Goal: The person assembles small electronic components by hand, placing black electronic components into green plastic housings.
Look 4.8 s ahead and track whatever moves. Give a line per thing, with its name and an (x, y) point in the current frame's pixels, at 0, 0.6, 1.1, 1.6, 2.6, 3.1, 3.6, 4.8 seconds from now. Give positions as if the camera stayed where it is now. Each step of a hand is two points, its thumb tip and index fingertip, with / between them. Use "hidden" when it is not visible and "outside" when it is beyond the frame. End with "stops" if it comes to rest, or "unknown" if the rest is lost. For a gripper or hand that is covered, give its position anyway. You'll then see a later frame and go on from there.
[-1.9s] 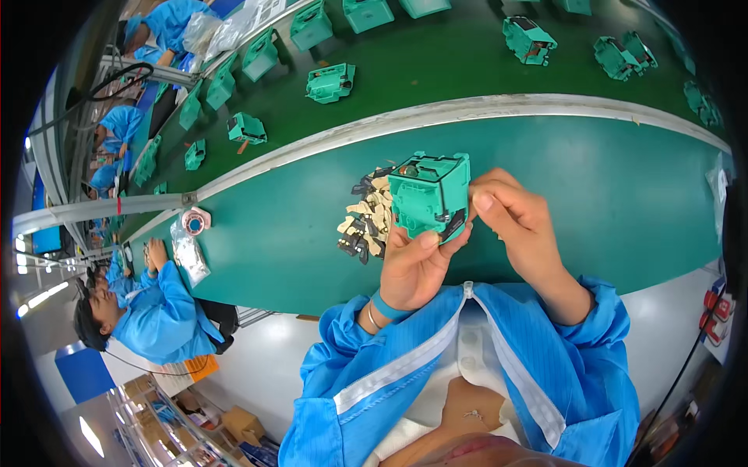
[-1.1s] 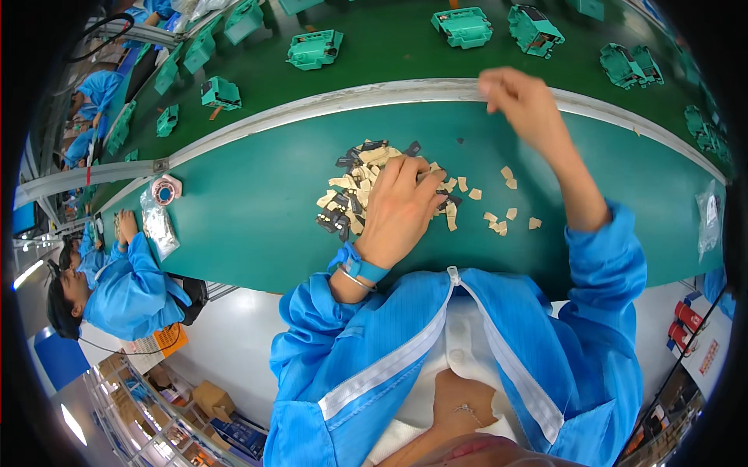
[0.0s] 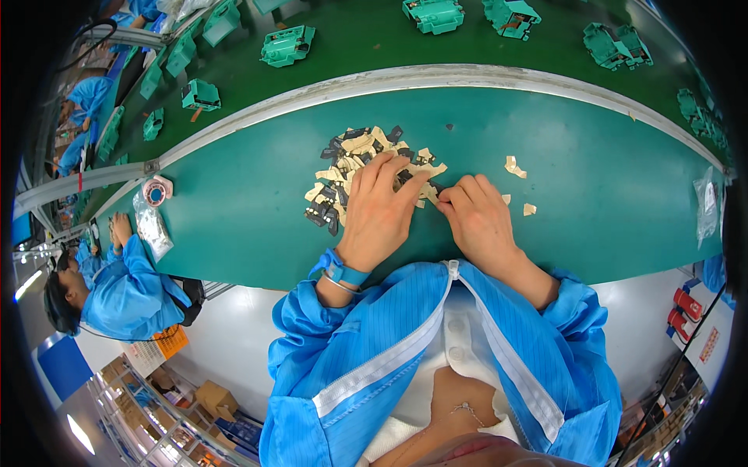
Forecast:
small black component with beige backing: (431, 194) (451, 207) (460, 208) (461, 197) (483, 219) (490, 224) (496, 217) (500, 213)
left hand: (411, 198)/(423, 176) (433, 210)/(445, 192) (441, 207)/(448, 196) (463, 208)/(457, 196) (469, 228)/(477, 216) (478, 232)/(480, 224) (483, 223)/(486, 217) (482, 217)/(485, 209)
right hand: (443, 208)/(449, 202) (459, 214)/(463, 206) (460, 214)/(460, 211) (467, 218)/(470, 206) (486, 215)/(490, 203) (499, 234)/(502, 226) (502, 221)/(505, 213) (511, 218)/(512, 208)

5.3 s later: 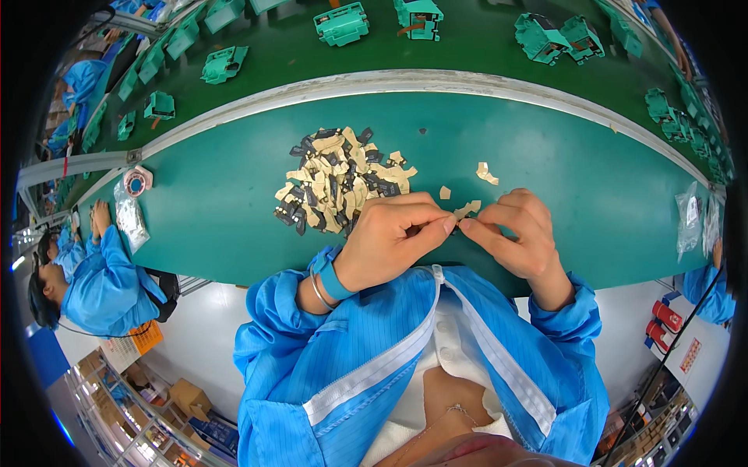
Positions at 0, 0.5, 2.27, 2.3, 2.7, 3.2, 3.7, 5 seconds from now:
green plastic housing: (540, 39) (540, 39) (540, 39) (540, 39) (540, 39) (540, 39) (508, 51) (431, 167)
small black component with beige backing: (457, 222) (473, 226) (509, 170) (508, 167) (496, 174) (510, 168) (536, 1) (498, 200)
left hand: (448, 226)/(446, 224) (436, 210)/(436, 211) (484, 194)/(477, 157) (487, 193)/(479, 151) (487, 190)/(484, 175) (482, 193)/(480, 181) (479, 224)/(466, 219) (454, 202)/(420, 155)
right hand: (478, 233)/(469, 220) (482, 227)/(476, 222) (507, 173)/(511, 164) (513, 171)/(516, 161) (503, 180)/(505, 167) (517, 158)/(520, 149) (519, 53)/(550, 10) (486, 204)/(499, 195)

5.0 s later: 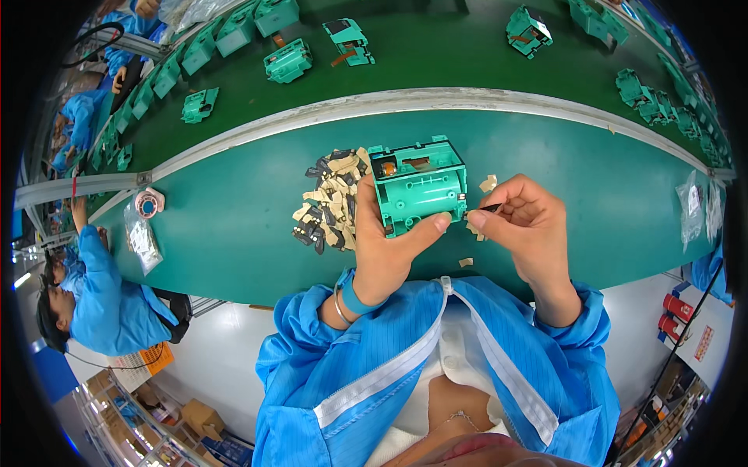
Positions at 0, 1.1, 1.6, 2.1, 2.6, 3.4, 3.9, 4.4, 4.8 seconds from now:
green plastic housing: (418, 187) (414, 186) (420, 188) (434, 188) (442, 188) (468, 184) (445, 120) (432, 34) (432, 34)
small black component with beige backing: (485, 210) (463, 211) (451, 227) (448, 227) (454, 226) (461, 224) (426, 141) hidden hidden
left hand: (443, 216)/(405, 171) (439, 227)/(419, 173) (431, 231)/(385, 147) (415, 236)/(423, 182) (421, 237)/(427, 181) (434, 233)/(439, 176) (419, 192)/(384, 137) (432, 201)/(430, 189) (422, 199)/(426, 191)
right hand: (474, 215)/(486, 205) (485, 213)/(478, 188) (460, 230)/(476, 217) (461, 224)/(477, 221) (465, 226)/(484, 222) (485, 201)/(478, 196) (476, 129)/(462, 136) (474, 91)/(472, 84) (450, 196)/(443, 187)

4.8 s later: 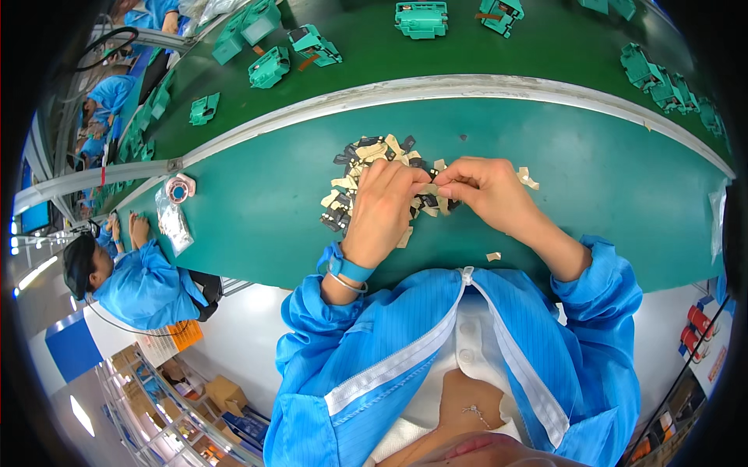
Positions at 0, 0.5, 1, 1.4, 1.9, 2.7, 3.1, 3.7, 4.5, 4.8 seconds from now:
small black component with beige backing: (429, 188) (438, 175) (450, 183) (459, 199) (475, 203) (477, 205) (482, 212) (489, 203) (478, 205) (607, 87)
left hand: (417, 190)/(420, 183) (441, 194)/(424, 167) (436, 191)/(449, 169) (435, 199)/(446, 180) (461, 213)/(463, 200) (468, 212)/(468, 204) (469, 205)/(478, 215) (471, 204)/(484, 204) (464, 202)/(472, 209) (466, 201)/(464, 204)
right hand: (446, 188)/(439, 177) (452, 176)/(446, 165) (471, 176)/(466, 160) (467, 201)/(461, 194) (478, 208)/(480, 202) (499, 216)/(490, 201) (496, 219)/(490, 208) (502, 215)/(497, 200) (494, 216)/(486, 207) (588, 87)/(605, 75)

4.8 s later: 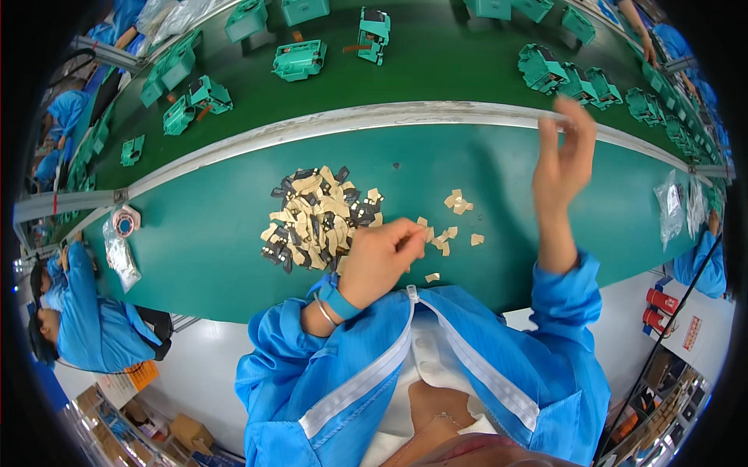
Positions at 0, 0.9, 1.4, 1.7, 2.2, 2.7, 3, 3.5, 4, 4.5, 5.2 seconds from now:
green plastic housing: (540, 68) (409, 214) (390, 217) (384, 218) (384, 217) (380, 220) (381, 219) (378, 219) (399, 218) stops
small black component with beige backing: (559, 117) (515, 131) (452, 242) (446, 241) (445, 239) (443, 239) (439, 239) (421, 251) (412, 254) (412, 253) (406, 247)
left hand: (422, 234)/(421, 237) (416, 236)/(399, 179) (415, 250)/(341, 167) (412, 249)/(334, 169) (413, 247)/(335, 166) (414, 247)/(337, 167) (414, 250)/(348, 164) (404, 256)/(338, 162) (390, 256)/(373, 177) (388, 255)/(374, 178) (384, 253)/(384, 177)
right hand: (540, 119)/(558, 105) (510, 150)/(524, 115) (441, 248)/(455, 238) (434, 245)/(449, 235) (434, 243)/(448, 231) (431, 245)/(446, 233) (431, 244)/(439, 227) (431, 253)/(448, 239) (424, 248)/(440, 244) (424, 247)/(440, 244) (439, 222)/(440, 215)

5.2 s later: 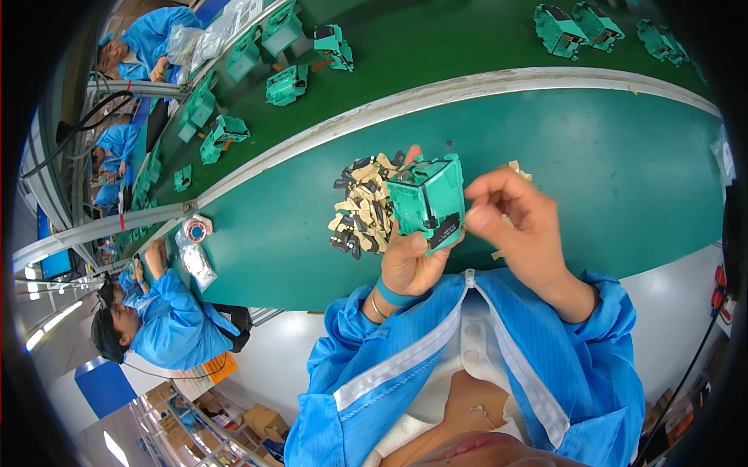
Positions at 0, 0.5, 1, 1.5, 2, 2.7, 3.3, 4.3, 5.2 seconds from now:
green plastic housing: (427, 201) (423, 86) (381, 50) stops
small black component with beige backing: hidden hidden hidden hidden hidden (423, 213) (420, 216) (468, 230) (497, 237)
left hand: (419, 238)/(418, 163) (399, 197)/(341, 155) (404, 169)/(381, 138) (239, 205)/(239, 177) (307, 261)/(299, 240) (419, 238)/(411, 213) (403, 237)/(406, 211) (450, 235)/(455, 219) (459, 247)/(479, 225)
right hand: (470, 201)/(473, 193) (464, 73)/(459, 85) (372, 282)/(358, 262) (352, 286)/(354, 273) (437, 216)/(429, 210) (432, 213)/(432, 204) (426, 216)/(429, 206) (495, 244)/(498, 231) (502, 241)/(494, 195)

